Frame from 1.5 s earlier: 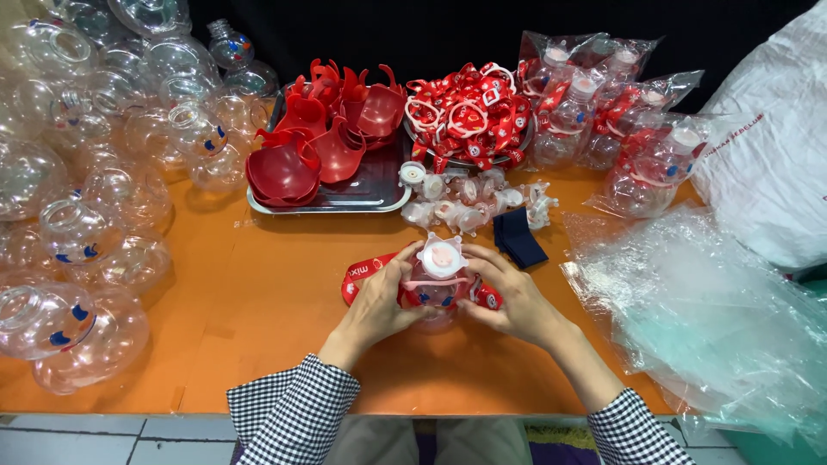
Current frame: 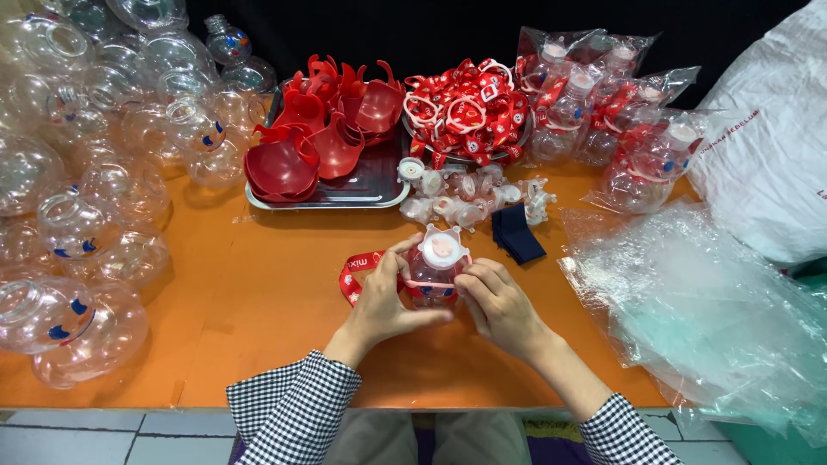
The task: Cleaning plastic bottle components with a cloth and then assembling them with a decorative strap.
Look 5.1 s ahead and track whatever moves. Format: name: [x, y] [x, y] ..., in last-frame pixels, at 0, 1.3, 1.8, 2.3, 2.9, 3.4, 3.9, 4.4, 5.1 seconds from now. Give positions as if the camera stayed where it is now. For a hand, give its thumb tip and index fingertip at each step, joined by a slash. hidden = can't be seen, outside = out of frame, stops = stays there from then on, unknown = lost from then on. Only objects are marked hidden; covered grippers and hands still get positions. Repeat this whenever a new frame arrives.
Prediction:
left hand: [449, 315]/[407, 282] [438, 304]/[424, 241] [432, 304]/[425, 240] [432, 302]/[427, 238] [429, 301]/[419, 238] [432, 306]/[414, 250] [437, 318]/[406, 242] [466, 296]/[427, 233] [468, 303]/[433, 239]
right hand: [461, 289]/[455, 282] [462, 294]/[460, 290] [459, 293]/[459, 287] [438, 297]/[439, 233] [435, 307]/[446, 231] [438, 304]/[450, 232] [435, 309]/[448, 246] [471, 263]/[469, 281] [475, 271]/[489, 287]

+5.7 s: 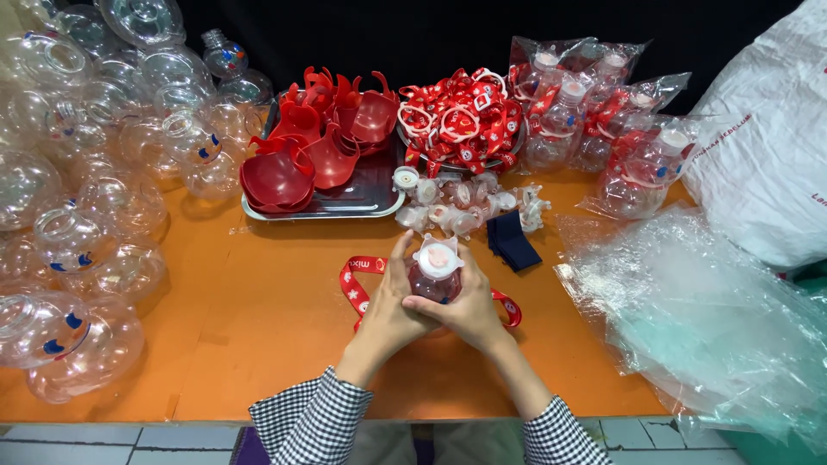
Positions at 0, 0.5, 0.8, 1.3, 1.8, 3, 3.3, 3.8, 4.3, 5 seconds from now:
red patterned strap with ring: [358, 280] [381, 285] [390, 310] [389, 306] [388, 297] [383, 301] [373, 294] [383, 289] [376, 284] [379, 277]
left hand: [442, 323]/[410, 233] [409, 304]/[402, 281] [399, 281]/[388, 298] [400, 312]/[384, 294] [414, 331]/[394, 289] [405, 278]/[395, 294] [381, 287]/[371, 298] [388, 270]/[381, 300] [383, 275]/[371, 291] [372, 296]/[376, 280]

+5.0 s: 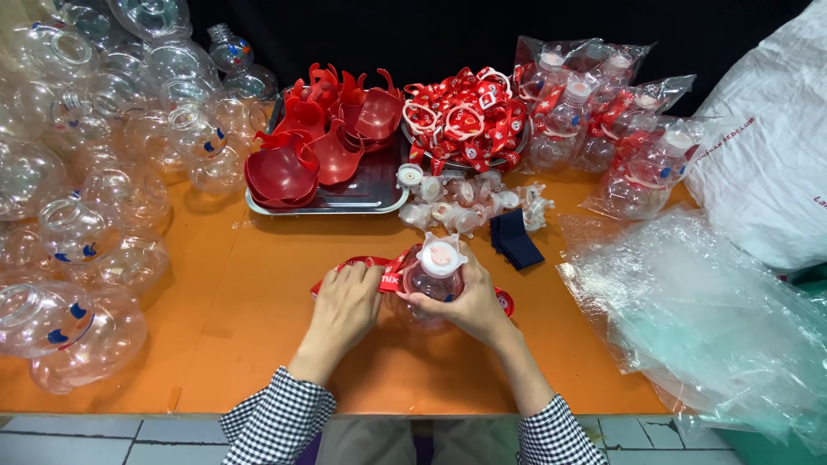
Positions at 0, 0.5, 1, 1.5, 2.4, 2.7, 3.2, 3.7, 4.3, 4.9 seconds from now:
clear snowman bottle with white cap: [432, 285] [432, 284] [446, 277] [438, 286] [438, 287] [439, 286] [437, 286] [436, 285] [435, 283] [441, 257]
red patterned strap with ring: [382, 273] [371, 266] [352, 282] [358, 281] [360, 280] [359, 280] [357, 280] [349, 280] [358, 275] [378, 263]
left hand: [375, 291]/[379, 276] [378, 287]/[379, 278] [462, 322]/[428, 243] [456, 320]/[432, 245] [447, 324]/[427, 246] [448, 324]/[427, 248] [451, 329]/[429, 259] [448, 321]/[418, 254] [443, 330]/[395, 265] [454, 313]/[395, 247]
right hand: [406, 299]/[433, 245] [410, 298]/[432, 241] [491, 243]/[449, 228] [470, 267]/[473, 291] [467, 281]/[471, 313] [472, 267]/[483, 294] [483, 255]/[432, 257] [478, 269]/[457, 258] [451, 321]/[453, 263] [449, 295]/[464, 237]

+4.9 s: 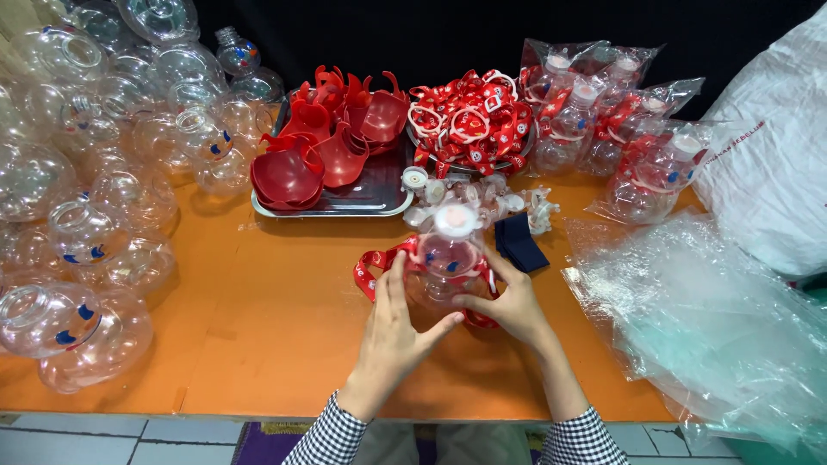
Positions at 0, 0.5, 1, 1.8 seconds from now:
clear snowman bottle with white cap: [447, 261] [439, 270] [435, 286] [416, 304]
red patterned strap with ring: [384, 266] [387, 266] [459, 294] [452, 307]
left hand: [460, 317]/[401, 250] [464, 335]/[402, 242] [441, 356]/[411, 260] [395, 357]/[395, 253]
right hand: [455, 299]/[470, 241] [444, 314]/[453, 253] [475, 283]/[474, 266] [446, 296]/[442, 296]

